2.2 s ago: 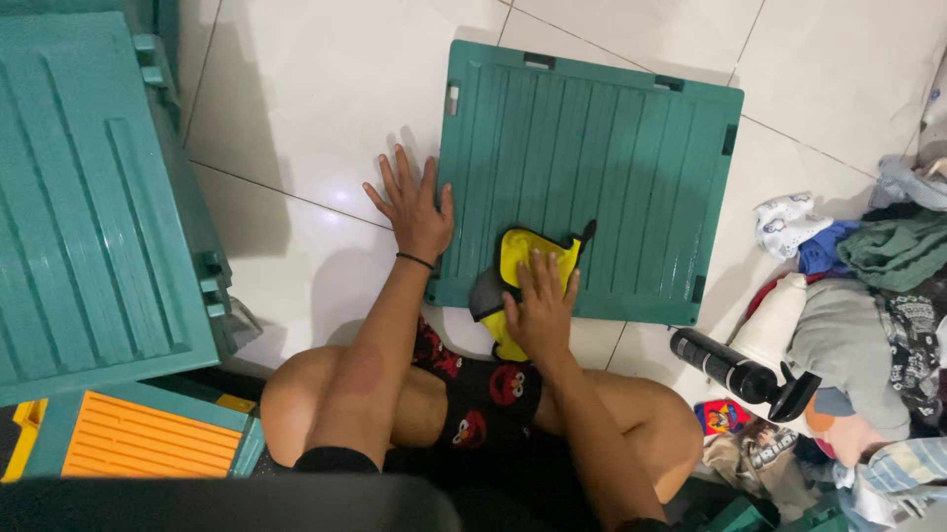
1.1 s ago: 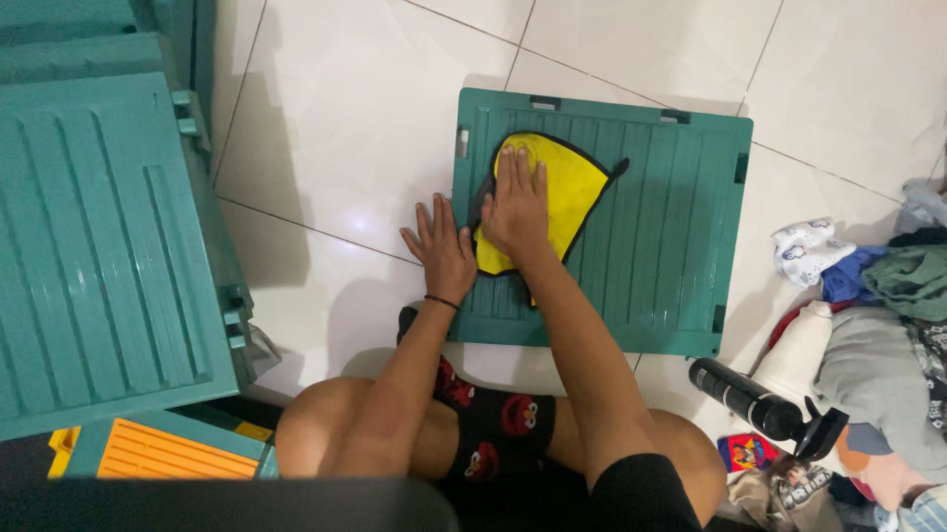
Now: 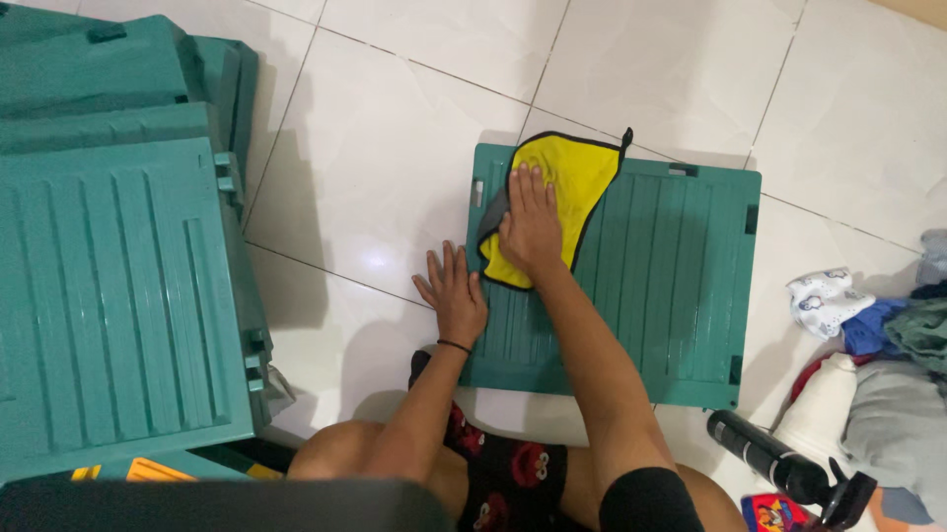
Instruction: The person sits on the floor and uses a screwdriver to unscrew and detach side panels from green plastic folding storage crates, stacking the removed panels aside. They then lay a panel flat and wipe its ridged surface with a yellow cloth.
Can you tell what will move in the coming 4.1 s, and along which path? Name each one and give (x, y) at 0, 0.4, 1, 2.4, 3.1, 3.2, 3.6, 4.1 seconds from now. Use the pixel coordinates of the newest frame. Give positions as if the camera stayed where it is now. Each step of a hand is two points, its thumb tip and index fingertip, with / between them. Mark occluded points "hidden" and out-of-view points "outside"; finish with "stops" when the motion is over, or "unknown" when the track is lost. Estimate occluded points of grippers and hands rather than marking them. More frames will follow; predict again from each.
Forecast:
yellow cloth with black trim: (550, 201) (538, 327) (536, 207) (533, 214) (544, 270) (545, 249) (540, 231) (533, 314)
right hand: (506, 217)/(516, 169) (501, 350)/(495, 312) (488, 219)/(493, 178) (489, 219)/(493, 191) (494, 244)/(507, 203) (496, 224)/(510, 182) (504, 203)/(511, 163) (498, 326)/(496, 287)

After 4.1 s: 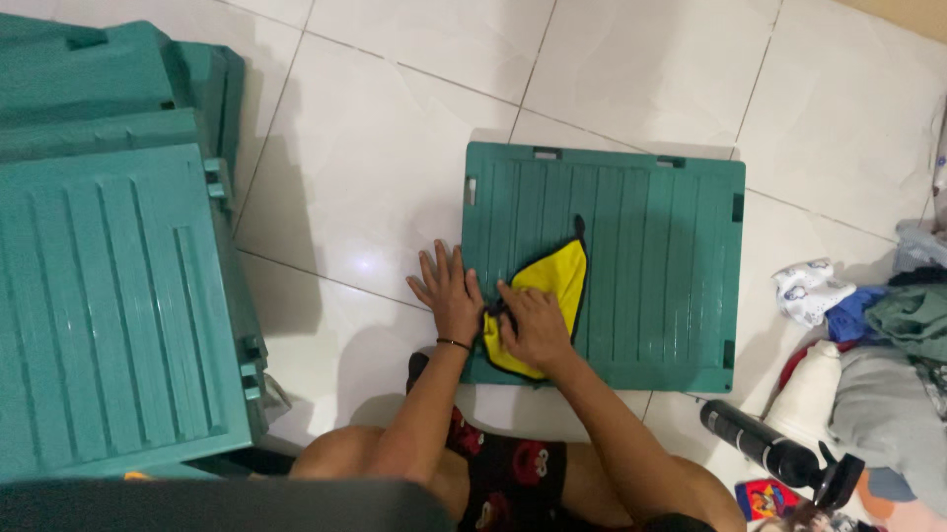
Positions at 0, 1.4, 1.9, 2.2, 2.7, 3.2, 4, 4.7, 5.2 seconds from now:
yellow cloth with black trim: (539, 307) (562, 271) (559, 359) (564, 334) (575, 215) (562, 360) (576, 236) (582, 324) (584, 253)
left hand: (470, 270)/(456, 246) (485, 277)/(458, 251) (484, 279)/(460, 253) (488, 279)/(463, 253) (489, 272)/(467, 246) (484, 276)/(463, 253) stops
right hand: (503, 321)/(501, 282) (509, 256)/(524, 214) (501, 369)/(519, 321) (505, 330)/(525, 284) (518, 207)/(543, 162) (505, 377)/(520, 329) (518, 233)/(537, 187) (526, 313)/(550, 267) (529, 250)/(552, 207)

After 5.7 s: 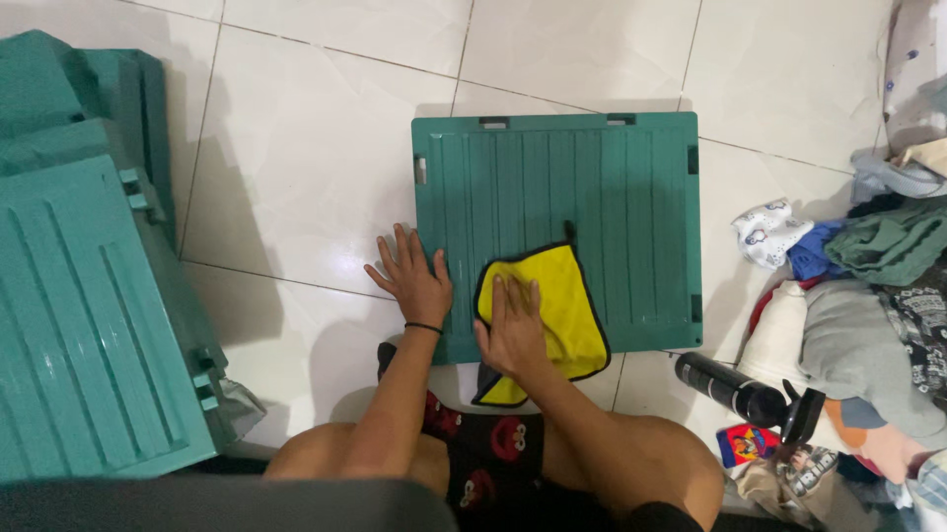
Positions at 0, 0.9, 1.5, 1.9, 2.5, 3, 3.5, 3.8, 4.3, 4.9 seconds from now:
yellow cloth with black trim: (539, 319) (532, 330) (537, 199) (538, 204) (539, 294) (539, 170) (547, 320) (508, 330) (588, 343) (613, 352)
green ridged crate panel: (559, 235) (557, 236) (564, 231) (563, 231) (558, 235) (565, 231) (564, 250) (567, 256) (570, 262) (563, 269)
left hand: (438, 252)/(412, 230) (434, 250)/(409, 230) (440, 248)/(412, 225) (439, 245)/(412, 224) (438, 250)/(410, 228) (440, 247)/(413, 224) (440, 259)/(416, 238) (442, 263)/(420, 237) (442, 267)/(423, 243) (503, 314)/(494, 275)
right hand: (478, 321)/(502, 276) (478, 361)/(500, 310) (472, 194)/(508, 143) (475, 214)/(508, 160) (478, 301)/(510, 248) (468, 172)/(506, 116) (490, 350)/(507, 300) (436, 351)/(463, 304) (543, 343)/(573, 299) (570, 347)/(598, 310)

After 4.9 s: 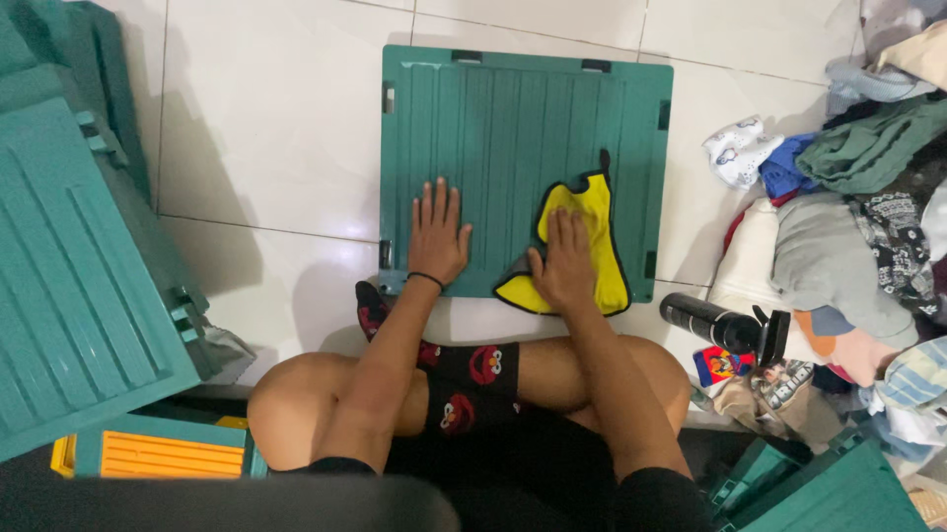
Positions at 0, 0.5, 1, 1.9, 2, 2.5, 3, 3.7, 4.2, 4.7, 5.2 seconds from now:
yellow cloth with black trim: (571, 251) (540, 266) (529, 166) (526, 219) (526, 196) (530, 138) (520, 236) (533, 156) (513, 239) (523, 142) (511, 253)
green ridged crate panel: (521, 176) (513, 188) (511, 178) (513, 193) (514, 191) (517, 183) (512, 190) (517, 184) (510, 184) stops
left hand: (467, 225)/(454, 187) (458, 236)/(440, 196) (459, 230)/(446, 191) (452, 233)/(450, 199) (452, 233)/(449, 198) (452, 223)/(448, 190) stops
right hand: (531, 251)/(555, 211) (471, 307)/(477, 266) (476, 169)/(478, 123) (462, 228)/(478, 181) (464, 200)/(482, 151) (466, 148)/(489, 97) (476, 221)/(482, 200) (479, 135)/(490, 91) (458, 225)/(474, 184) (465, 118)/(483, 69) (457, 250)/(470, 207)

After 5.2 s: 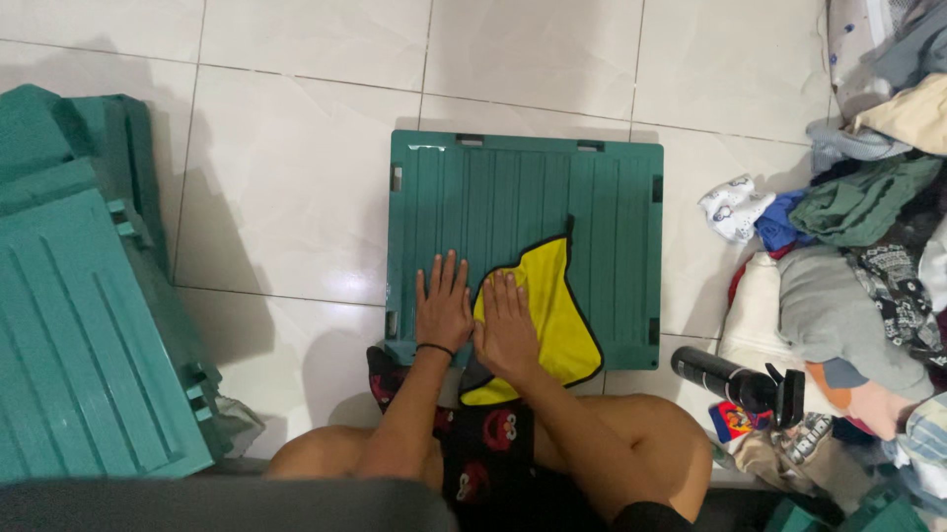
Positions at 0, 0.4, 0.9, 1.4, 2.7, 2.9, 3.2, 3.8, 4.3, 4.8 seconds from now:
yellow cloth with black trim: (533, 322) (528, 275) (503, 194) (592, 204) (549, 303) (551, 280) (549, 199) (550, 322) (578, 316) (593, 331)
right hand: (478, 320)/(490, 278) (474, 254)/(483, 210) (447, 185)/(443, 144) (568, 168)/(595, 133) (496, 300)/(513, 257) (496, 261)/(515, 219) (493, 182)/(514, 137) (496, 340)/(504, 293) (511, 326)/(532, 280) (557, 317)/(579, 275)

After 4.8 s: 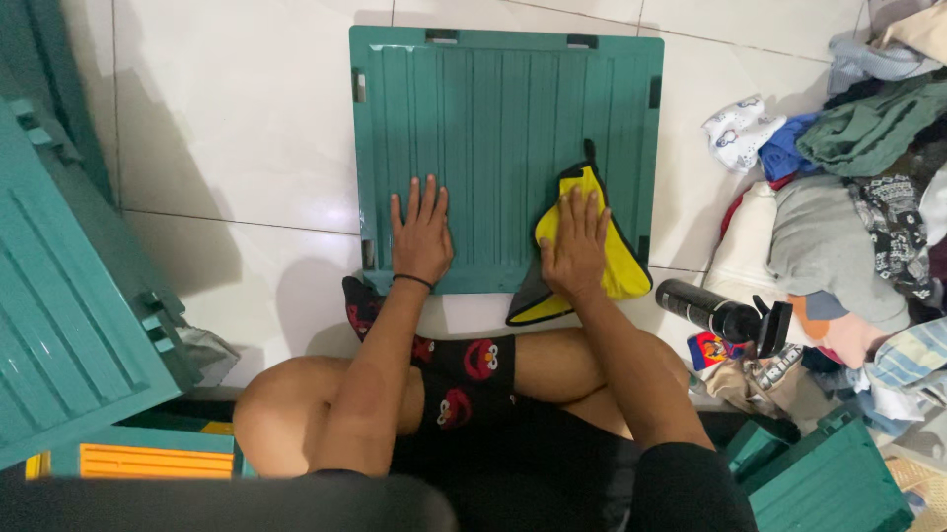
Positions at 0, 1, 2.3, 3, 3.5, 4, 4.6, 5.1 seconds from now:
yellow cloth with black trim: (579, 251) (530, 240) (552, 243) (552, 247) (528, 267) (412, 220) (501, 253) (427, 217)
left hand: (442, 223)/(442, 188) (441, 222)/(439, 185) (441, 224)/(441, 187) (443, 217)/(446, 189) (374, 287)/(348, 214) (336, 263)/(342, 211) (365, 255)/(363, 221) (360, 251)/(364, 222)
right hand: (542, 236)/(567, 191) (457, 256)/(467, 213) (504, 243)/(523, 202) (518, 238)/(546, 197) (468, 254)/(490, 212) (325, 209)/(332, 163) (471, 238)/(489, 200) (348, 202)/(354, 160)

